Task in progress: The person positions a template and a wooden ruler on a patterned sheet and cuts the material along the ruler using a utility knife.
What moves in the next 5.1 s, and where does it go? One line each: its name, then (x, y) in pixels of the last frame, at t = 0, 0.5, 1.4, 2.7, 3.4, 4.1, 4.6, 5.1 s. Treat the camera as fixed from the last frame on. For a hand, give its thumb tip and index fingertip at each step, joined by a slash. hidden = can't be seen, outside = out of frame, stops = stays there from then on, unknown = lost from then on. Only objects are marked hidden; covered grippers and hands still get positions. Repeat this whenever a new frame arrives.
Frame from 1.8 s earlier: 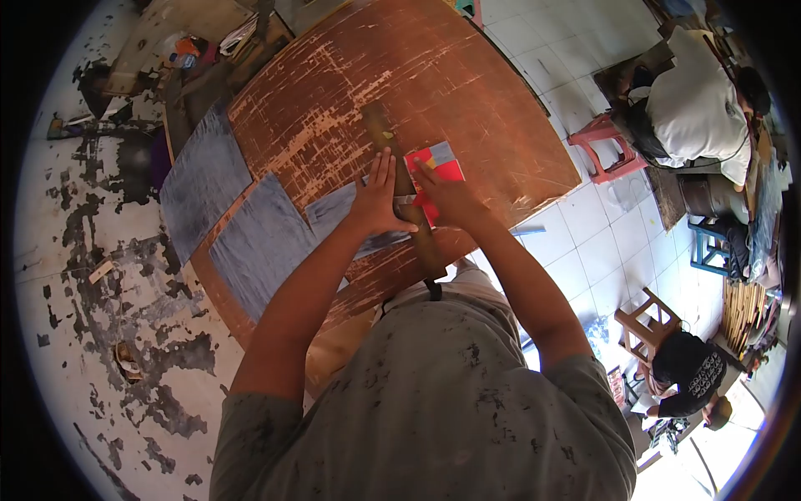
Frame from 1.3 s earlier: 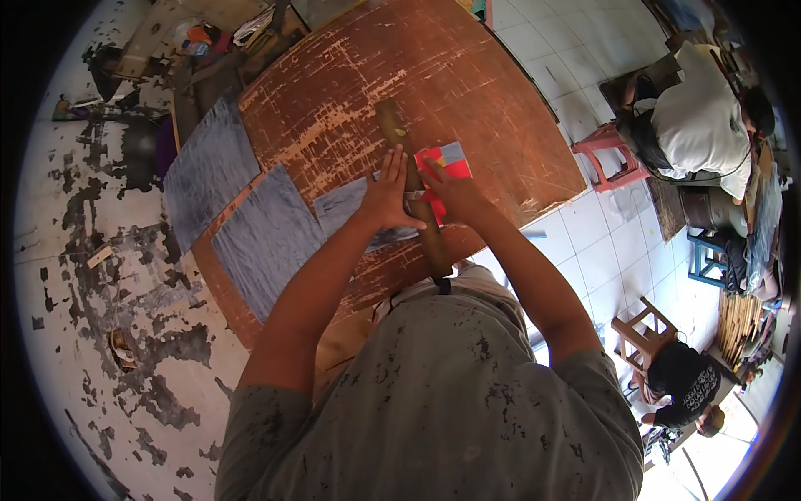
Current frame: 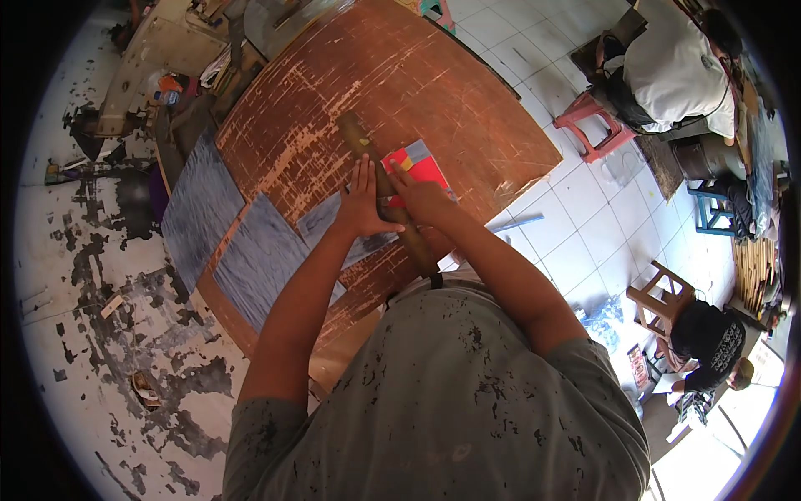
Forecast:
red cardboard template: (417, 174) (416, 174) (445, 128) stops
red utility knife: hidden hidden (427, 193) (388, 173) (407, 213) (428, 248) (389, 170) (384, 176)
right hand: (411, 205)/(391, 172) (412, 216)/(392, 172) (426, 208)/(430, 199) (379, 196)/(395, 179) (407, 233)/(418, 219) (431, 263)/(436, 254) (388, 184)/(399, 175) (385, 203)/(395, 191)

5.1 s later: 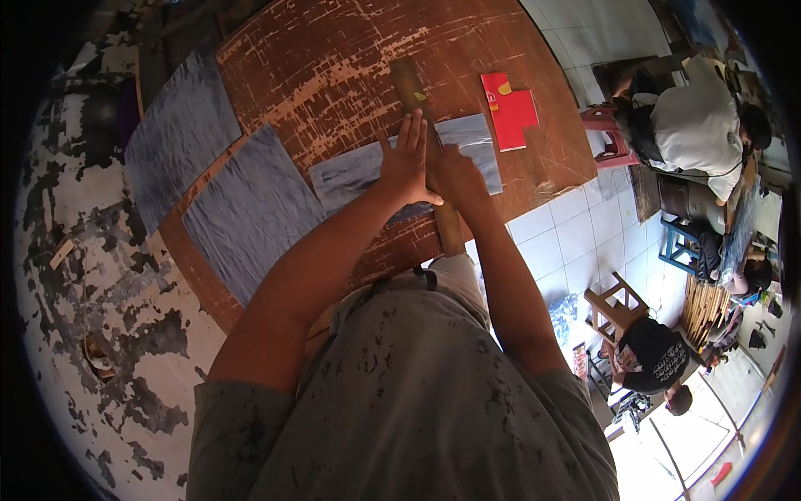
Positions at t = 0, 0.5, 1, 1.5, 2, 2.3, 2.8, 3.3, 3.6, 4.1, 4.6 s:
red utility knife: (441, 142) (461, 218) (463, 170) (439, 137) (461, 219) (469, 213) (439, 135) (461, 218) (469, 218) (439, 136) (460, 218)
right hand: (437, 172)/(447, 161) (462, 231)/(466, 225) (461, 184)/(469, 184) (432, 157)/(448, 147) (463, 233)/(468, 229) (471, 225)/(477, 219) (435, 152)/(449, 146) (462, 231)/(466, 227) (471, 230)/(476, 227) (432, 156)/(444, 146) (461, 232)/(467, 227)

